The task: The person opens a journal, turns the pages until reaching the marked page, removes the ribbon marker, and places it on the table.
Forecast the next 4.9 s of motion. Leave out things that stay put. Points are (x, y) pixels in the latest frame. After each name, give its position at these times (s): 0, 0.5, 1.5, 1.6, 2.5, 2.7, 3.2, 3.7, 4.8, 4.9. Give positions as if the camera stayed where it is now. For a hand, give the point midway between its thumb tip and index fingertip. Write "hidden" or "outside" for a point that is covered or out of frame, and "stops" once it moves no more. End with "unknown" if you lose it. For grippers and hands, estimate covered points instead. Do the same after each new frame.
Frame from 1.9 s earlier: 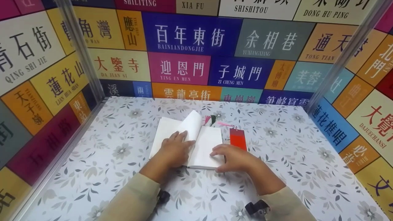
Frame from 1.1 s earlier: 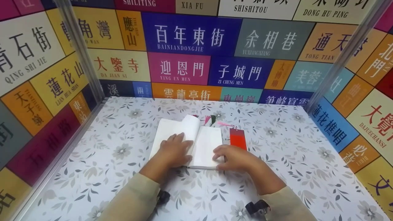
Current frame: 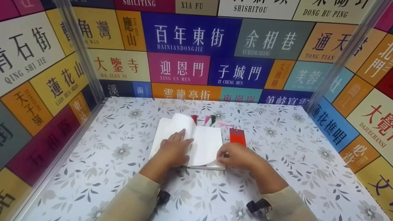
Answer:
right hand: (222, 159) (222, 158) (216, 144) (215, 143) (217, 139) (216, 139) (216, 140) (215, 141) (214, 144) (213, 144)

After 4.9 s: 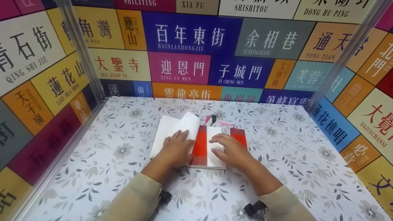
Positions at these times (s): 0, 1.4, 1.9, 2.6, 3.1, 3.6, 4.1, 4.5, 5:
red bookmark with red tassel: (200, 146) (198, 145) (201, 146) (213, 147) (215, 147) (216, 146) (218, 144) (221, 140) (248, 130)
right hand: (214, 143) (194, 144) (198, 147) (207, 147) (214, 140) (221, 137) (227, 132) (233, 127) (260, 120)

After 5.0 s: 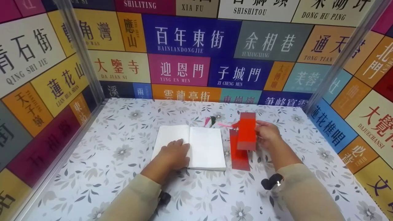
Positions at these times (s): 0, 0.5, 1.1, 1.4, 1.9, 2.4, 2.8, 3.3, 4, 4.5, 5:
red bookmark with red tassel: (247, 131) (260, 139) (261, 146) stops
right hand: (259, 122) (272, 129) (272, 133) (271, 132) (255, 130) (239, 131) (225, 134) (213, 149) (214, 161) (217, 161) (218, 155)

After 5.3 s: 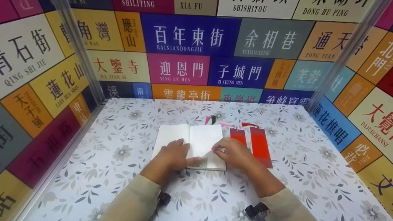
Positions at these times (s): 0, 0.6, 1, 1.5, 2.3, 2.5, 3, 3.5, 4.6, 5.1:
cream bookmark with pink tassel: (202, 163) (202, 163) (202, 163) (202, 163) (202, 163) (202, 163) (202, 163) (202, 163) (195, 148) (195, 149)
left hand: (199, 148) (198, 152) (198, 148) (197, 143) (198, 141) (200, 143) (197, 144) (194, 143) (191, 146) (191, 146)
right hand: (216, 149) (215, 144) (216, 143) (216, 141) (215, 144) (214, 145) (214, 146) (213, 146) (200, 140) (195, 144)

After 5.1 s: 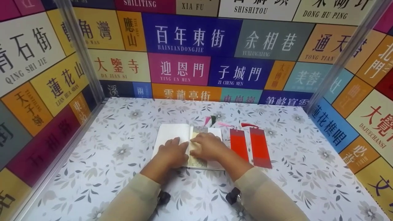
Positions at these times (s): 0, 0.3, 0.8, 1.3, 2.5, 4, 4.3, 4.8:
cream bookmark with pink tassel: (198, 147) (202, 147) (209, 147) (215, 147) (217, 144) (277, 143) (281, 148) (281, 149)
right hand: (195, 144) (197, 145) (203, 145) (211, 141) (228, 133) (291, 135) (295, 138) (285, 133)

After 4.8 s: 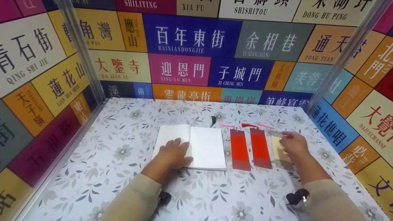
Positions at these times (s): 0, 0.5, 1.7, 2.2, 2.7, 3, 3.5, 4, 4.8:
right hand: (285, 134) (260, 131) (220, 142) (213, 154) (214, 161) (215, 162) (217, 158) (215, 149) (217, 144)

